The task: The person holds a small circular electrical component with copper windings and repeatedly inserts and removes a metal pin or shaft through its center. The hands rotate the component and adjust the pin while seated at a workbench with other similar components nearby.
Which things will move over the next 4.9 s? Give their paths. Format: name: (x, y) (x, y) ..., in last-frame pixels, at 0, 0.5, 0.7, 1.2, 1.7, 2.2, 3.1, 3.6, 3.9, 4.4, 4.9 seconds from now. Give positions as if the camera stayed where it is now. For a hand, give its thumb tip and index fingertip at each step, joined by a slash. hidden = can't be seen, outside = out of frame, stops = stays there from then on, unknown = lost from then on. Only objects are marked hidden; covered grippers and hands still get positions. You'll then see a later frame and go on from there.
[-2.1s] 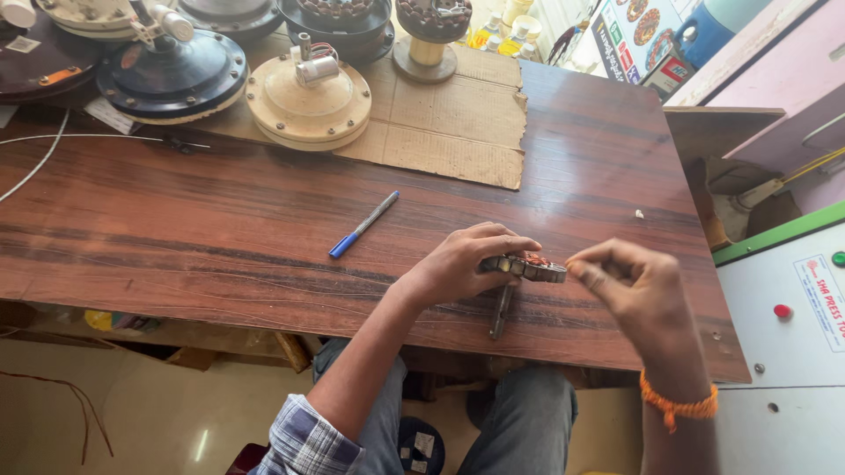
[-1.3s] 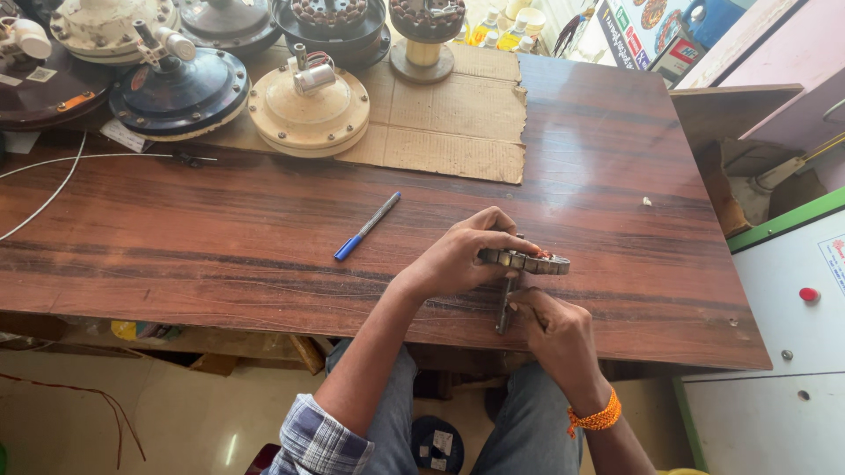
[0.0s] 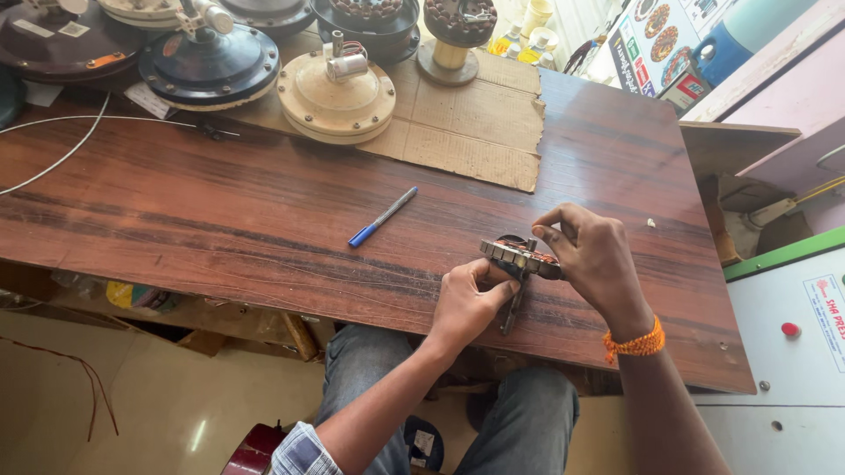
left hand: (513, 285)/(510, 282) (538, 292)/(559, 250) (530, 278)/(550, 243) (528, 283)/(547, 256) (528, 284)/(548, 257) (522, 284)/(545, 258) (500, 325)/(507, 314) (513, 287)/(509, 288) (519, 277)/(513, 279) (511, 281)/(541, 232) (506, 277)/(524, 250)
right hand: (538, 231)/(542, 226) (580, 222)/(582, 214) (599, 236)/(599, 235) (573, 270)/(567, 264) (555, 295)/(549, 291) (532, 311)/(528, 299) (528, 356)/(525, 341) (537, 243)/(540, 237) (547, 232)/(547, 229) (566, 246)/(566, 244) (536, 282)/(530, 274)

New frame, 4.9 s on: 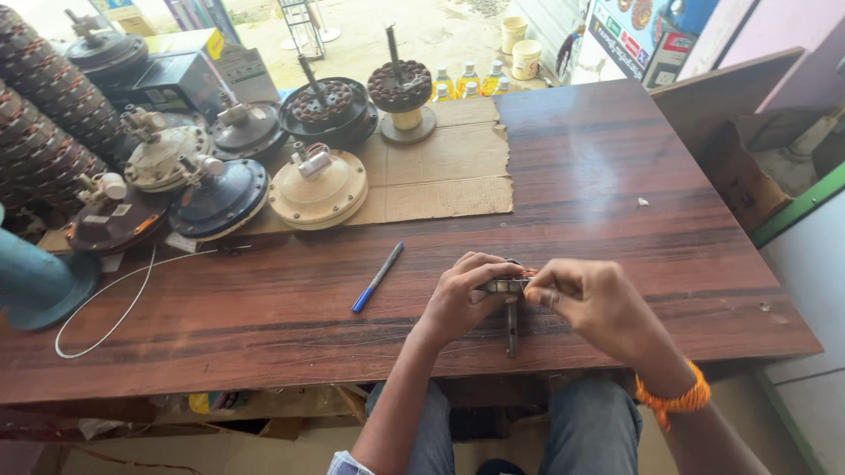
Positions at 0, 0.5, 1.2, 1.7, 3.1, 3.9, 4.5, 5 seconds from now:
fan stator with copper windings and shaft: (508, 282) (519, 283) (514, 278) (510, 277) (525, 281) (527, 277) (523, 275) (521, 273)
left hand: (511, 298)/(518, 268) (519, 298)/(526, 268) (515, 338)/(530, 316) (507, 315)/(507, 311) (526, 292)/(535, 258) (516, 292)/(551, 263) (523, 322)/(525, 316) (521, 301)/(517, 302)
right hand: (534, 296)/(527, 290) (551, 312)/(543, 310) (539, 361)/(530, 352) (517, 288)/(519, 282) (541, 310)/(541, 307) (540, 324)/(537, 317) (558, 361)/(552, 351) (527, 254)/(524, 252)

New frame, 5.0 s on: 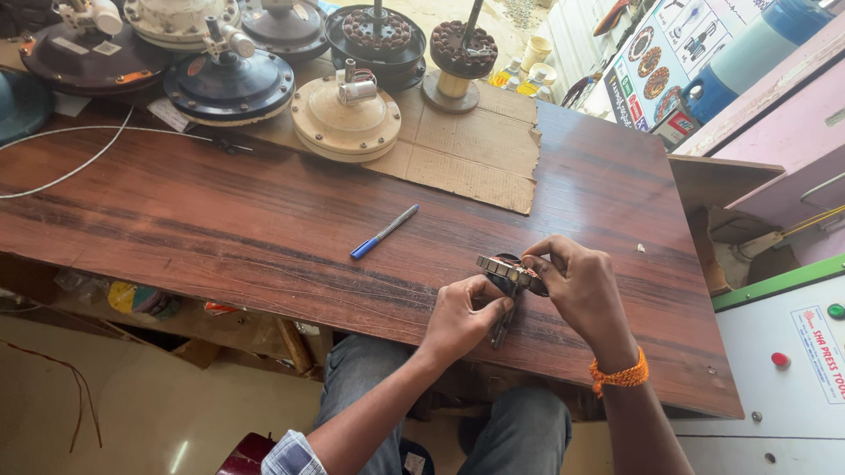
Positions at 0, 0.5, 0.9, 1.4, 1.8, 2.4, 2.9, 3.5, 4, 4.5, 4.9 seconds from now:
left hand: (508, 301)/(503, 301) (510, 298)/(507, 294) (511, 297)/(503, 295) (523, 296)/(548, 253) (522, 295)/(550, 274) (513, 309)/(546, 288) (519, 322)/(512, 314) (518, 290)/(515, 288) (542, 307)/(558, 263) (525, 294)/(549, 268) (521, 290)/(551, 272)
right hand: (533, 259)/(529, 256) (532, 255)/(530, 256) (551, 245)/(555, 241) (599, 273)/(597, 270) (549, 319)/(543, 313) (519, 349)/(515, 338) (546, 325)/(549, 320) (542, 254)/(544, 254) (584, 256)/(587, 258) (560, 296)/(556, 298) (521, 319)/(520, 313)

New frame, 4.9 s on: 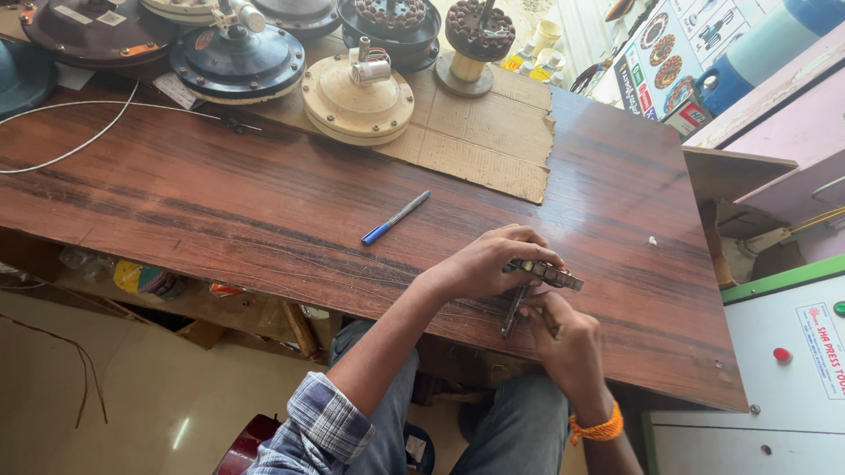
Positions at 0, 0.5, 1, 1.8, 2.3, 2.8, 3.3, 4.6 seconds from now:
left hand: (531, 280)/(562, 263) (520, 320)/(527, 303) (517, 305)/(515, 296) (531, 282)/(527, 276) (537, 283)/(564, 252) (534, 286)/(562, 265) (531, 282)/(569, 253) (531, 287)/(530, 286)
right hand: (529, 308)/(529, 302) (529, 337)/(526, 327) (545, 302)/(550, 294) (565, 242)/(568, 241) (596, 259)/(597, 261) (556, 307)/(554, 301) (537, 318)/(531, 309) (557, 243)/(557, 241)

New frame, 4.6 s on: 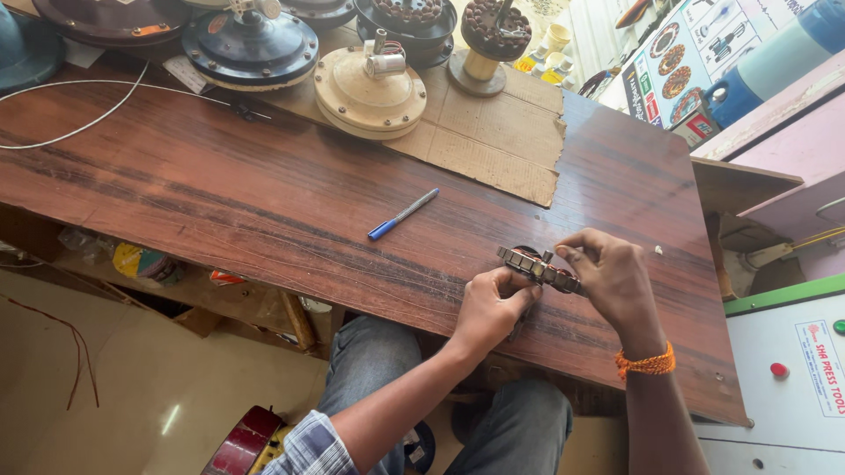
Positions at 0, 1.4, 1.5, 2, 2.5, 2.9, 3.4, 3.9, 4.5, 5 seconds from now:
left hand: (535, 291)/(533, 289) (535, 287)/(569, 268) (532, 287)/(570, 269) (520, 313)/(527, 305) (524, 297)/(517, 292) (531, 284)/(525, 282) (537, 286)/(568, 238) (537, 289)/(554, 263) (521, 300)/(566, 297) (531, 310)/(520, 303)
right hand: (563, 248)/(563, 245) (533, 316)/(532, 311) (525, 318)/(528, 315) (544, 355)/(545, 348) (558, 276)/(557, 272) (560, 242)/(562, 241) (630, 251)/(625, 255) (574, 304)/(570, 305) (548, 338)/(544, 345) (574, 268)/(572, 273)

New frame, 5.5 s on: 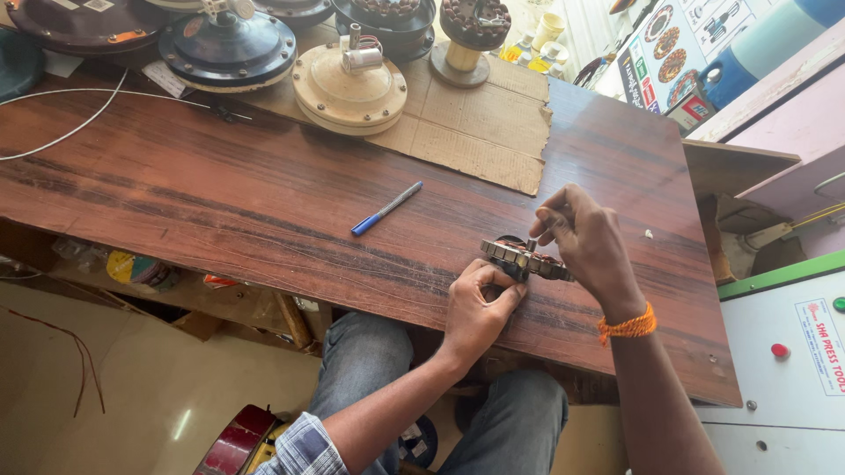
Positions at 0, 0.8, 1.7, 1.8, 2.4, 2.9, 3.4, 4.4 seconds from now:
left hand: (519, 289)/(515, 288) (531, 281)/(554, 220) (529, 277)/(552, 239) (527, 279)/(552, 242) (504, 293)/(514, 289) (491, 294)/(502, 291) (503, 296)/(501, 288) (514, 276)/(513, 277)
right hand: (542, 209)/(543, 216) (644, 229)/(633, 234) (529, 310)/(529, 314) (531, 303)/(525, 307) (550, 312)/(539, 321) (551, 328)/(546, 329) (540, 294)/(543, 286) (533, 233)/(537, 234)

